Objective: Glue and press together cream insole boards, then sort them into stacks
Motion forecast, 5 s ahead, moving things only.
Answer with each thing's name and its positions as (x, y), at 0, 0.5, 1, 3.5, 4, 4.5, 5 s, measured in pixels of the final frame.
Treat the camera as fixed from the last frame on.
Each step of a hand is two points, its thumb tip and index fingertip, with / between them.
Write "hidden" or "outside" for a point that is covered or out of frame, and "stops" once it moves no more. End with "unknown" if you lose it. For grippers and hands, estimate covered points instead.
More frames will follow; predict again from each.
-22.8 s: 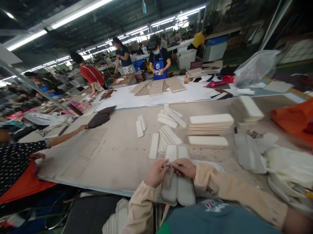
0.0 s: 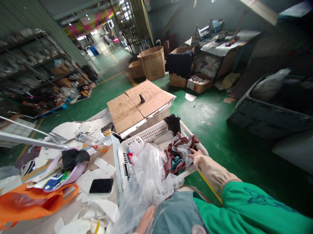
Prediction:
tan-brown fabric piece: (192, 145) (194, 138) (184, 122) hidden hidden hidden hidden
long reddish-brown fabric strip: (172, 151) (172, 151) (172, 151) (126, 146) (135, 154) (145, 164) (172, 139)
right hand: (188, 149)/(187, 148) (194, 129)/(194, 127) (184, 110)/(181, 104) (164, 84)/(160, 86) unknown

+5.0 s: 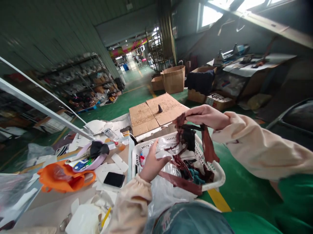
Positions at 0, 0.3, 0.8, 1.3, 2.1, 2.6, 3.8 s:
long reddish-brown fabric strip: (188, 144) (187, 142) (160, 168) (143, 199) outside outside outside
black fabric piece: (188, 138) (180, 145) (153, 171) (138, 214) outside outside outside
left hand: (170, 158)/(158, 139) (175, 162)/(171, 148) (151, 177)/(150, 177) (125, 204)/(132, 205) outside outside outside
right hand: (187, 120)/(182, 118) (182, 123)/(174, 120) (166, 155)/(160, 144) (139, 187)/(134, 190) outside outside outside

